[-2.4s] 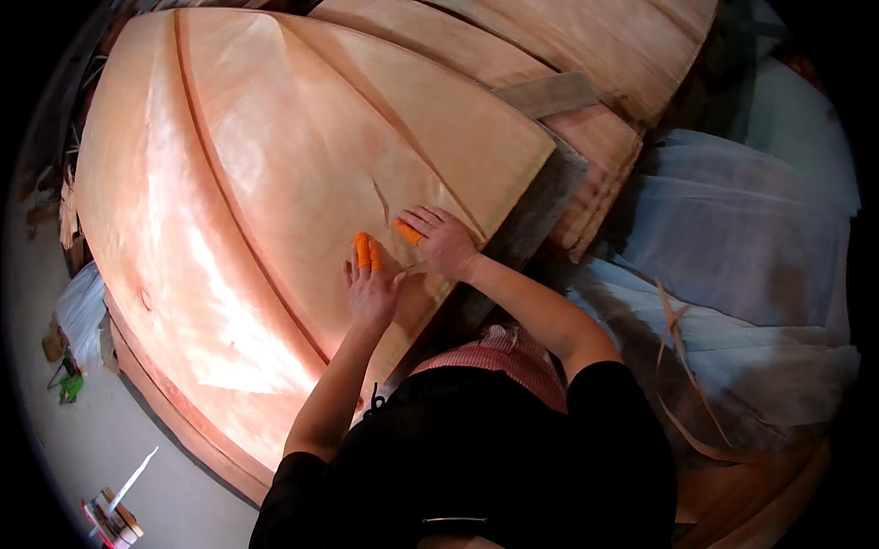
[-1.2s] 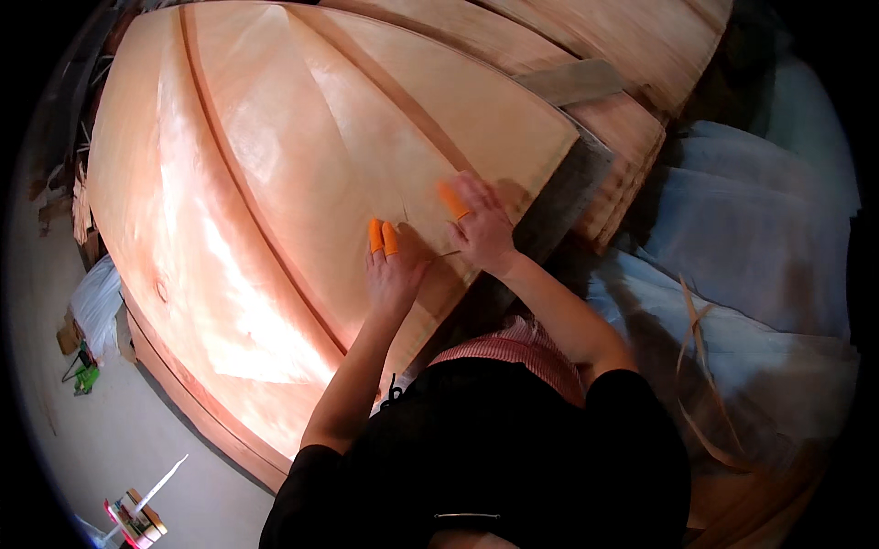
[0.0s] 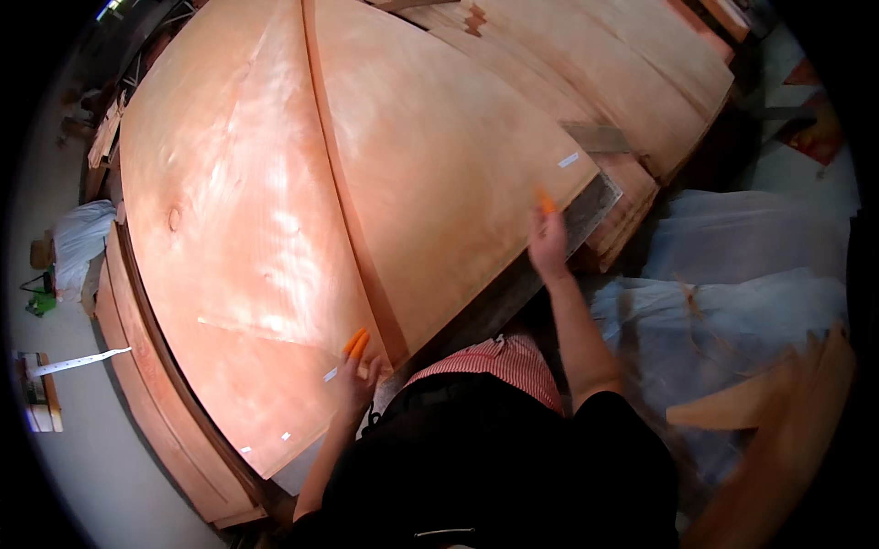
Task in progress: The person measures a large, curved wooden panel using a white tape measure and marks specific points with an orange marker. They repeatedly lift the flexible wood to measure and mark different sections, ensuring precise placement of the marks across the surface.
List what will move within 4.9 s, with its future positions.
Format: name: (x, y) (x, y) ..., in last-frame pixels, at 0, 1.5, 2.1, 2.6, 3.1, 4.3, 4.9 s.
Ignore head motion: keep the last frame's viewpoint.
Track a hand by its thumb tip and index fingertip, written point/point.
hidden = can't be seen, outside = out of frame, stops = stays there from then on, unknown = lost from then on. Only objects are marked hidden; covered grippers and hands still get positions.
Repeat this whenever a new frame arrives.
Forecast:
white tape strip: (82, 361) (161, 358) (315, 343) (379, 368) (370, 372) (512, 317) (557, 181)
left hand: (377, 359)/(363, 336) (117, 373)/(118, 365) (329, 326)/(320, 298) (363, 384)/(363, 323) (366, 382)/(347, 330) (407, 343)/(399, 315) (497, 284)/(490, 262)
right hand: (527, 217)/(536, 201) (441, 344)/(433, 333) (383, 322)/(377, 277) (420, 322)/(408, 303) (421, 334)/(415, 334) (526, 306)/(522, 298) (559, 182)/(560, 181)

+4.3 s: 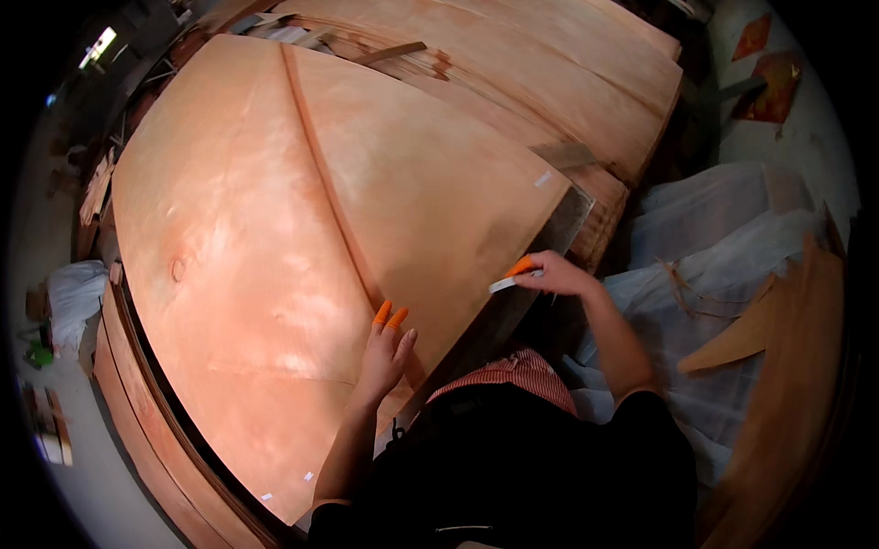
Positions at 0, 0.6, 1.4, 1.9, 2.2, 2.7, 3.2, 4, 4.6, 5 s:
white tape strip: (505, 283) (518, 187) (514, 187) (514, 186) (517, 184) (544, 136) (476, 272) (483, 274) (488, 271) (477, 222)
left hand: (415, 334)/(403, 311) (487, 271)/(477, 255) (525, 222)/(511, 196) (525, 217)/(509, 193) (526, 221)/(511, 197) (531, 220)/(514, 202) (460, 323)/(453, 293) (501, 319)/(482, 286) (501, 315)/(481, 288) (501, 313)/(488, 288)
right hand: (517, 281)/(512, 278) (524, 183)/(525, 183) (520, 186)/(520, 186) (520, 185)/(520, 184) (521, 175)/(523, 175) (546, 138)/(549, 137) (488, 254)/(490, 261) (488, 270)/(491, 269) (497, 265)/(497, 262) (485, 215)/(487, 216)

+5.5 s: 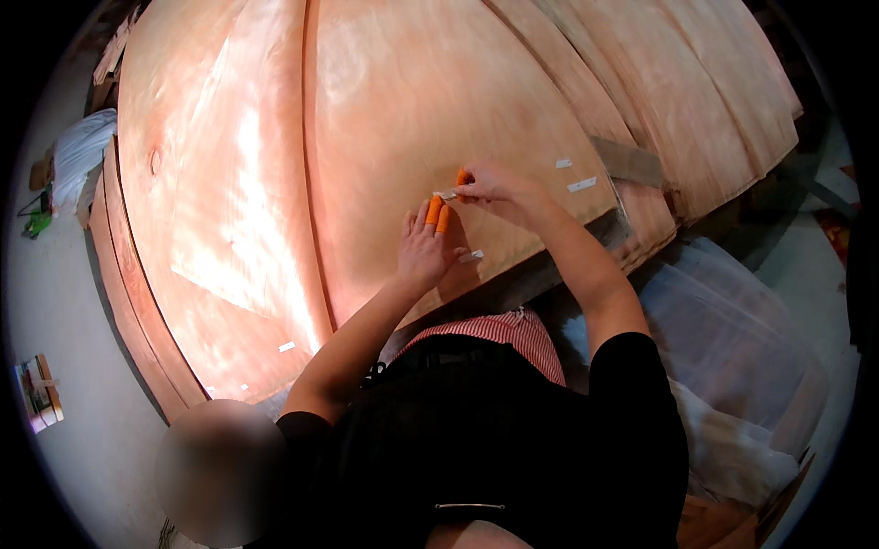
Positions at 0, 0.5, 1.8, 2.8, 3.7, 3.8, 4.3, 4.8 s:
large wood veneer sheet: (336, 158) (336, 158) (336, 158) (336, 158) (237, 305) (205, 341) stops
white tape strip: (448, 195) (453, 192) (523, 174) (504, 214) (344, 325) (334, 334) (328, 332) (336, 327)
left hand: (459, 249)/(443, 212) (464, 240)/(447, 201) (421, 245)/(409, 209) (327, 337)/(300, 311) (133, 323)/(131, 330) (136, 325)/(127, 331) (339, 366)/(320, 345) (351, 360)/(333, 338)
right hand: (457, 192)/(462, 193) (460, 194)/(465, 190) (531, 184)/(527, 190) (511, 222)/(501, 221) (351, 325)/(351, 323) (341, 331)/(342, 329) (335, 328)/(340, 326) (340, 326)/(345, 321)

